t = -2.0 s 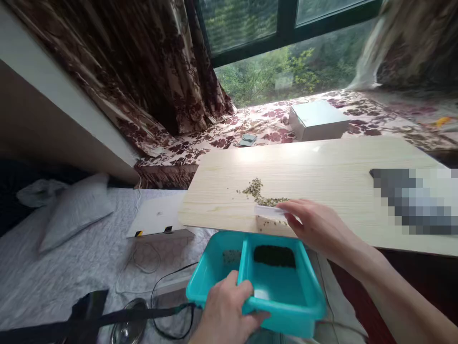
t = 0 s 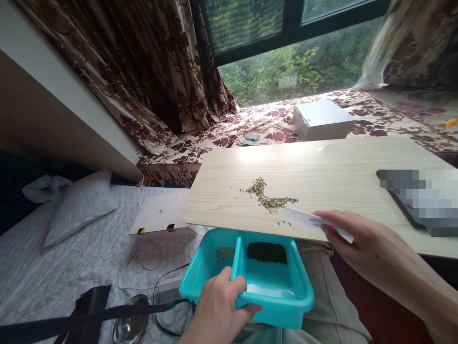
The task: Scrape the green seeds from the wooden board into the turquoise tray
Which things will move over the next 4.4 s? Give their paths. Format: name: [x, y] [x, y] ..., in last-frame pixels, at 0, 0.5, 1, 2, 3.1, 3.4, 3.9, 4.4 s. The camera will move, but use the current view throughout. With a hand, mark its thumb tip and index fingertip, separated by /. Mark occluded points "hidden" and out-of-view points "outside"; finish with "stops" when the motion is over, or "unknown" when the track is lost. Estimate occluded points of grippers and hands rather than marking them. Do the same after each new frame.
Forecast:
turquoise two-compartment tray: [248, 275] [263, 280] [265, 280] [266, 281] [320, 294] [314, 295] [296, 284] [271, 273]
white plastic scraper: [313, 222] [319, 230] [315, 225] [311, 225] [308, 222] [295, 234] [313, 236] [309, 195]
left hand: [245, 304]/[239, 303] [260, 310]/[253, 304] [262, 311]/[254, 306] [266, 312]/[256, 305] [332, 341]/[310, 309] [327, 334]/[307, 302] [304, 337]/[284, 303] [276, 315]/[260, 295]
right hand: [326, 224]/[308, 218] [337, 228]/[318, 221] [333, 227]/[314, 220] [326, 225]/[308, 220] [326, 225]/[311, 221] [314, 232]/[298, 234] [339, 236]/[313, 233] [326, 193]/[311, 192]

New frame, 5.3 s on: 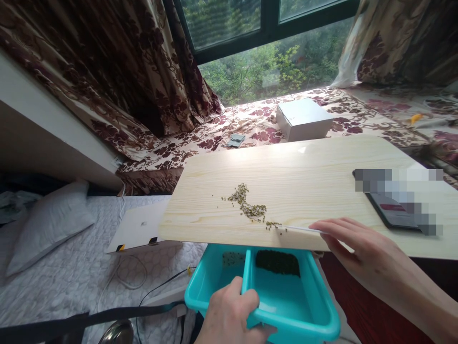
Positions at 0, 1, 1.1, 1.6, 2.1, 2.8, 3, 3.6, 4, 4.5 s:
turquoise two-compartment tray: [261, 290] [261, 292] [261, 292] [260, 292] [260, 291] [257, 291] [255, 291] [255, 291] [251, 292] [247, 287]
white plastic scraper: [306, 230] [309, 229] [313, 227] [306, 234] [296, 223] [298, 233] [301, 239] [302, 246] [279, 242] [278, 206]
left hand: [262, 328]/[249, 318] [258, 328]/[249, 319] [258, 328]/[250, 319] [257, 327]/[248, 318] [259, 326]/[248, 317] [254, 325]/[246, 317] [254, 326]/[245, 318] [255, 326]/[245, 319] [250, 327]/[241, 321] [247, 328]/[237, 317]
right hand: [326, 233]/[310, 231] [327, 232]/[310, 228] [333, 233]/[317, 228] [326, 234]/[309, 229] [312, 224]/[296, 219] [318, 235]/[300, 233] [320, 239]/[304, 238] [320, 239]/[303, 237] [295, 233]/[280, 234] [293, 206]/[280, 205]

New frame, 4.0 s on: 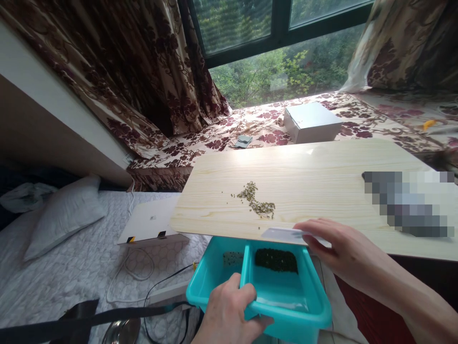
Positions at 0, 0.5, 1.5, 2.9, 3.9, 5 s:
white plastic scraper: [288, 236] [287, 203] [295, 222] [302, 227] [308, 233] [296, 228]
right hand: [305, 228]/[289, 229] [303, 203]/[289, 202] [313, 220]/[296, 220] [317, 225]/[302, 223] [323, 231]/[307, 230] [314, 228]/[299, 226]

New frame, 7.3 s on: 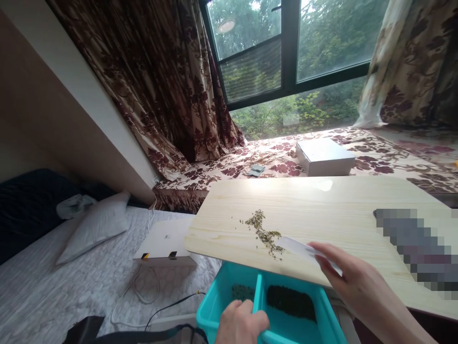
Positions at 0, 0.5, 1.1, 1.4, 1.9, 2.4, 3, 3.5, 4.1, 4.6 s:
turquoise two-compartment tray: [270, 309] [273, 317] [266, 325] stops
white plastic scraper: [304, 250] [298, 247] [305, 258] [307, 261] [310, 267] [314, 273] [311, 275] [311, 267] [298, 261] [301, 262]
left hand: outside/[263, 336] outside/[266, 343] outside outside outside stops
right hand: [319, 255]/[304, 247] [314, 245]/[297, 239] [313, 249]/[303, 243] [316, 253]/[304, 245] [319, 258]/[309, 250] [320, 261]/[311, 253] [317, 265]/[307, 258] [318, 258]/[309, 251] [306, 249]/[297, 244] [307, 252]/[299, 246]

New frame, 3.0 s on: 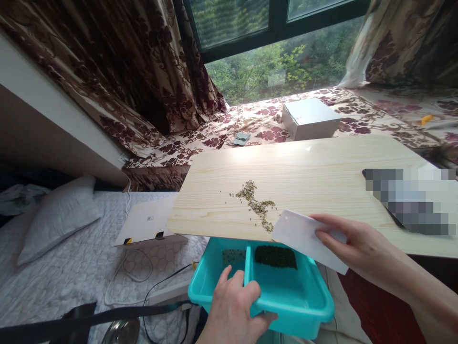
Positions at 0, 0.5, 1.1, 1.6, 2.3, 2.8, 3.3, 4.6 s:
turquoise two-compartment tray: [260, 285] [260, 284] [259, 282] [259, 284] [258, 283] [258, 284] [259, 283] [246, 280]
white plastic scraper: [308, 238] [308, 231] [295, 227] [298, 227] [299, 228] [295, 222] [282, 218] [271, 229]
left hand: [265, 316]/[253, 305] [263, 314]/[253, 304] [264, 313]/[251, 303] [262, 313]/[252, 303] [260, 313]/[251, 304] [262, 314]/[252, 304] [263, 314]/[251, 305] [248, 308]/[241, 306]
right hand: [317, 229]/[303, 222] [317, 221]/[305, 215] [305, 215]/[293, 210] [306, 218]/[295, 211] [309, 219]/[297, 211] [303, 214]/[293, 206] [287, 208]/[277, 201] [285, 219]/[270, 214]

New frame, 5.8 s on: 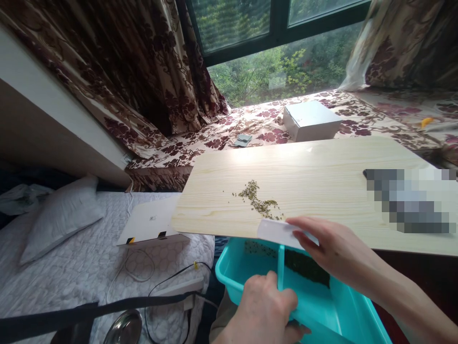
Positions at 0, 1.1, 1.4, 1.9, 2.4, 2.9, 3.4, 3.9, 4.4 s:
turquoise two-compartment tray: [295, 290] [310, 295] [314, 297] [314, 297] [303, 295] [291, 293] [298, 291] [295, 291] [257, 282]
white plastic scraper: [285, 234] [322, 228] [320, 227] [316, 237] [307, 217] [307, 226] [299, 226] [310, 227] [303, 224]
left hand: [302, 342]/[285, 311] outside/[299, 319] outside/[303, 319] outside/[305, 319] outside/[292, 316] [298, 343]/[279, 314] [310, 343]/[288, 311] [304, 334]/[285, 312] [259, 315]/[248, 306]
right hand: [301, 226]/[284, 222] [334, 218]/[321, 209] [332, 219]/[317, 211] [328, 225]/[312, 217] [316, 208]/[304, 201] [317, 215]/[304, 209] [308, 218]/[293, 212] [320, 216]/[307, 212] [313, 216]/[300, 210]

